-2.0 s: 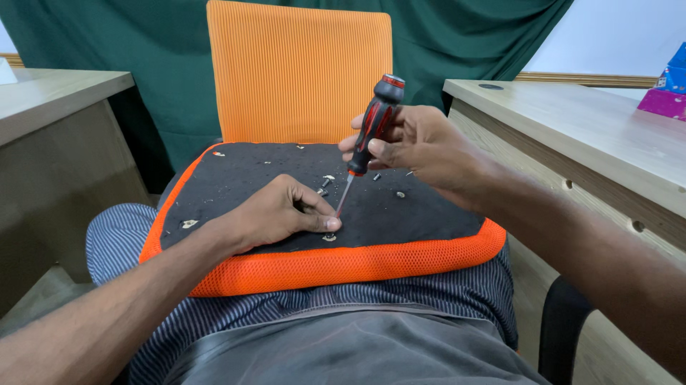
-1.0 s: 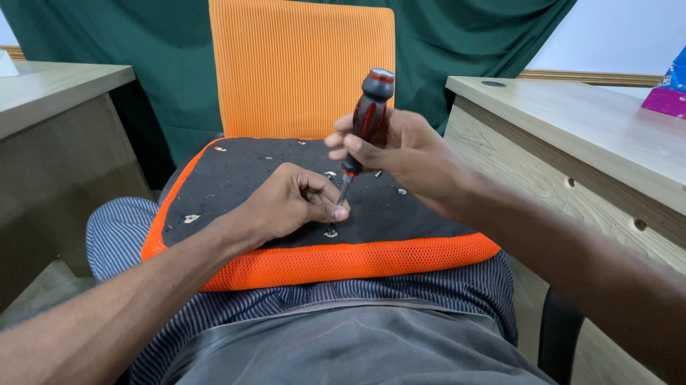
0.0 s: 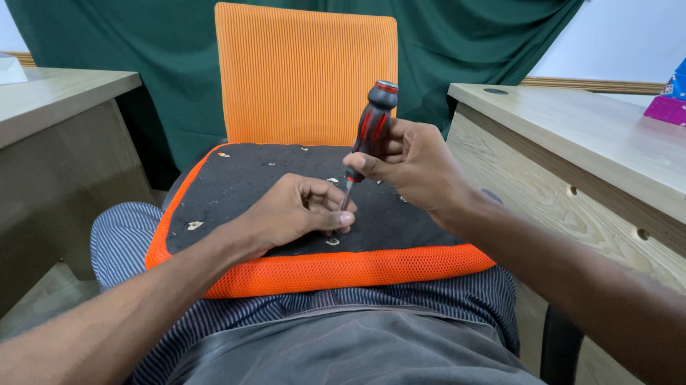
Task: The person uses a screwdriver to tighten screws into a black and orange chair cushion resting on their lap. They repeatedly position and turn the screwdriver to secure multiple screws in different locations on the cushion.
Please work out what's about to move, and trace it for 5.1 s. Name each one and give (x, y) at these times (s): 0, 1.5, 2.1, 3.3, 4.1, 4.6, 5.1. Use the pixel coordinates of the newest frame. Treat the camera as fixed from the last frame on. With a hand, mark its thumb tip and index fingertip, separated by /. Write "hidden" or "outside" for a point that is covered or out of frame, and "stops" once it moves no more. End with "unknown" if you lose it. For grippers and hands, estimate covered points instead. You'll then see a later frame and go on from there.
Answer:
red and black screwdriver: (368, 138) (372, 141) (368, 139) (374, 141) (411, 176) (400, 218) (397, 220)
left hand: (348, 219)/(349, 218) (346, 213)/(355, 216) (347, 218)/(347, 219) (343, 215)/(353, 216) (347, 223)/(332, 185) (338, 201)/(334, 188) (326, 204)/(330, 202)
right hand: (355, 164)/(361, 147) (356, 169)/(361, 156) (359, 164)/(353, 144) (356, 168)/(353, 153) (401, 192)/(408, 176) (409, 222)/(400, 217) (408, 225)/(397, 220)

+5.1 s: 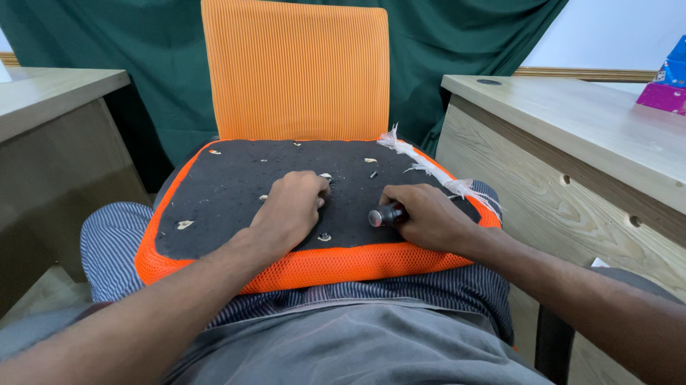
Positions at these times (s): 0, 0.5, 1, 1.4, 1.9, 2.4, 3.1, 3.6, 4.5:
red and black screwdriver: (389, 215) (389, 214) (389, 213) (389, 212) (390, 213) (390, 213) (390, 213) (436, 188) (487, 152)
black and orange chair cushion: (317, 209) (317, 209) (317, 209) (317, 209) (317, 209) (317, 209) (317, 209) (321, 207) (334, 195)
silver screw: hidden hidden (327, 184) (306, 196) (307, 199) (329, 206) (250, 186) (197, 189) (202, 179)
left hand: (318, 201)/(322, 199) (310, 205)/(319, 198) (323, 188)/(322, 187) (314, 178)/(313, 178) (315, 189)/(301, 176) (337, 213)/(331, 206) (251, 180)/(249, 177) (195, 179)/(196, 190) (193, 168)/(192, 174)
right hand: (401, 219)/(390, 215) (400, 218)/(389, 213) (401, 219)/(390, 215) (399, 217)/(389, 213) (398, 216)/(388, 210) (399, 217)/(388, 210) (403, 219)/(391, 213) (442, 201)/(457, 198) (472, 172)/(472, 168)

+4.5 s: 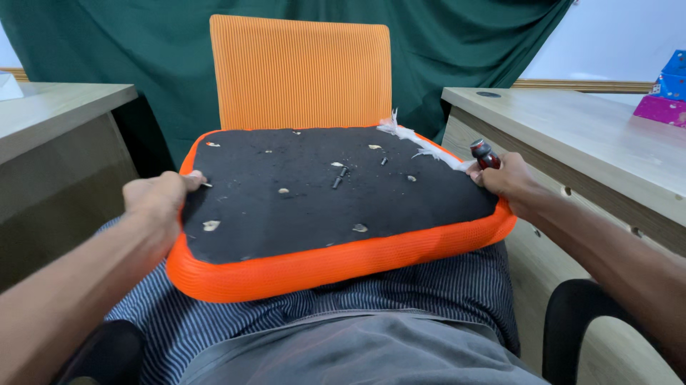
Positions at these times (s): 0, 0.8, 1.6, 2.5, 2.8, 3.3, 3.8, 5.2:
red and black screwdriver: (487, 157) (462, 139) (324, 150) (289, 138) (283, 128) (282, 124) (275, 125) (249, 127)
black and orange chair cushion: (334, 200) (343, 223) stops
silver screw: (206, 185) (241, 213) (230, 239) (240, 235) stops
left hand: (197, 174)/(196, 180) (248, 215)/(247, 220) (236, 251)/(235, 244) (244, 250)/(243, 246) (244, 252)/(240, 251) (240, 252)/(239, 252) (241, 251)/(240, 252) (243, 251)/(234, 257)
right hand: (473, 178)/(473, 173) (439, 135)/(460, 146) (284, 160)/(276, 175) (258, 183)/(265, 170) (253, 170)/(263, 155) (252, 168)/(266, 144) (247, 172)/(264, 152) (231, 177)/(237, 183)

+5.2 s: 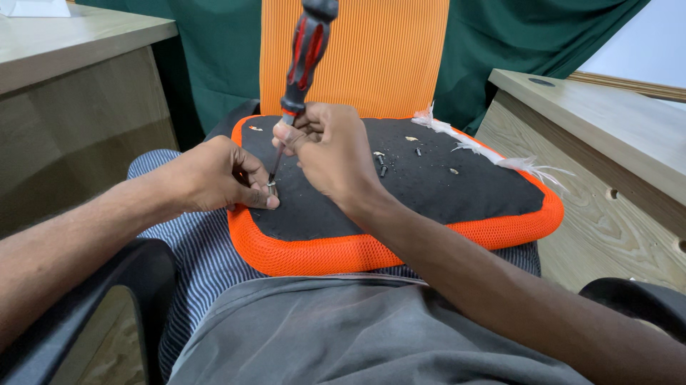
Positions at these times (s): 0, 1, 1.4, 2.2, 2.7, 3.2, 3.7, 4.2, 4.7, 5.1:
red and black screwdriver: (300, 77) (280, 68) (286, 65) (291, 65) (293, 65) (286, 66) (292, 66) (283, 66) (293, 66) (300, 67)
left hand: (275, 203)/(266, 208) (284, 198)/(274, 204) (284, 197)/(277, 202) (285, 200)/(266, 204) (281, 182)/(277, 189) (282, 189)/(256, 195) (280, 185)/(262, 193) (281, 171)/(282, 185) (284, 178)/(279, 188) (283, 184)/(282, 185)
right hand: (275, 127)/(279, 134) (267, 128)/(279, 96) (264, 90)/(267, 100) (286, 93)/(279, 88) (277, 90)/(273, 83) (270, 91)/(273, 82) (277, 93)/(277, 84) (275, 89)/(270, 86) (284, 90)/(280, 72) (289, 89)/(284, 78)

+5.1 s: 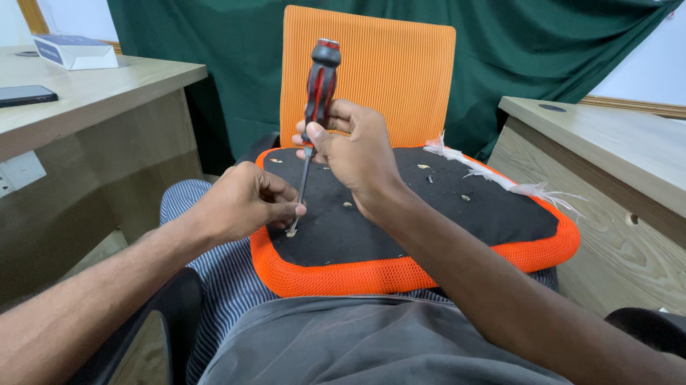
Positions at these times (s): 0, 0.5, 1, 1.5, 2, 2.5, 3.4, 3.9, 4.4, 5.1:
red and black screwdriver: (318, 105) (320, 105) (326, 107) (312, 105) (318, 105) (378, 106) (369, 119) (344, 117) (345, 112) (315, 112)
left hand: (302, 211)/(300, 212) (303, 212)/(302, 213) (303, 222)/(299, 220) (304, 219)/(276, 222) (309, 221)/(279, 223) (304, 220)/(277, 218) (297, 223)/(296, 214) (303, 223)/(284, 221) (300, 224)/(282, 227) (301, 225)/(275, 233)
right hand: (308, 125)/(303, 115) (315, 124)/(308, 115) (319, 126)/(315, 117) (303, 126)/(304, 109) (309, 122)/(306, 111) (367, 111)/(365, 109) (357, 126)/(357, 121) (326, 126)/(340, 118) (328, 122)/(343, 113) (283, 131)/(325, 111)

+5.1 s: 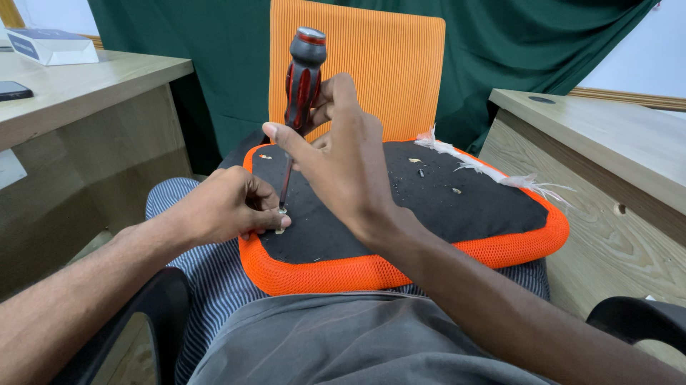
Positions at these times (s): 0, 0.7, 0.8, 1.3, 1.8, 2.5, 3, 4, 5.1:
red and black screwdriver: (300, 105) (403, 109) (439, 128) (521, 159) (525, 176) (541, 179) (527, 174) (505, 160) (458, 195)
black and orange chair cushion: (391, 211) (391, 211) (391, 211) (390, 210) (387, 214) (387, 218) (375, 211) (362, 201) (354, 204)
silver screw: (281, 214) (279, 211) (280, 212) (286, 209) (263, 184) (281, 197) (268, 192) (280, 198) (278, 197)
left hand: (292, 221)/(265, 230) (282, 229)/(280, 222) (283, 229)/(279, 220) (281, 222)/(281, 220) (272, 191)/(263, 205) (282, 208)/(284, 209) (269, 203)/(270, 207) (281, 208)/(284, 210) (281, 208)/(282, 213)
right hand: (268, 125)/(311, 103) (394, 109)/(395, 116) (429, 124)/(431, 134) (511, 178)/(543, 177) (516, 188)/(530, 193) (533, 196)/(545, 211) (526, 195)/(537, 196) (505, 179)/(513, 184) (458, 212)/(475, 225)

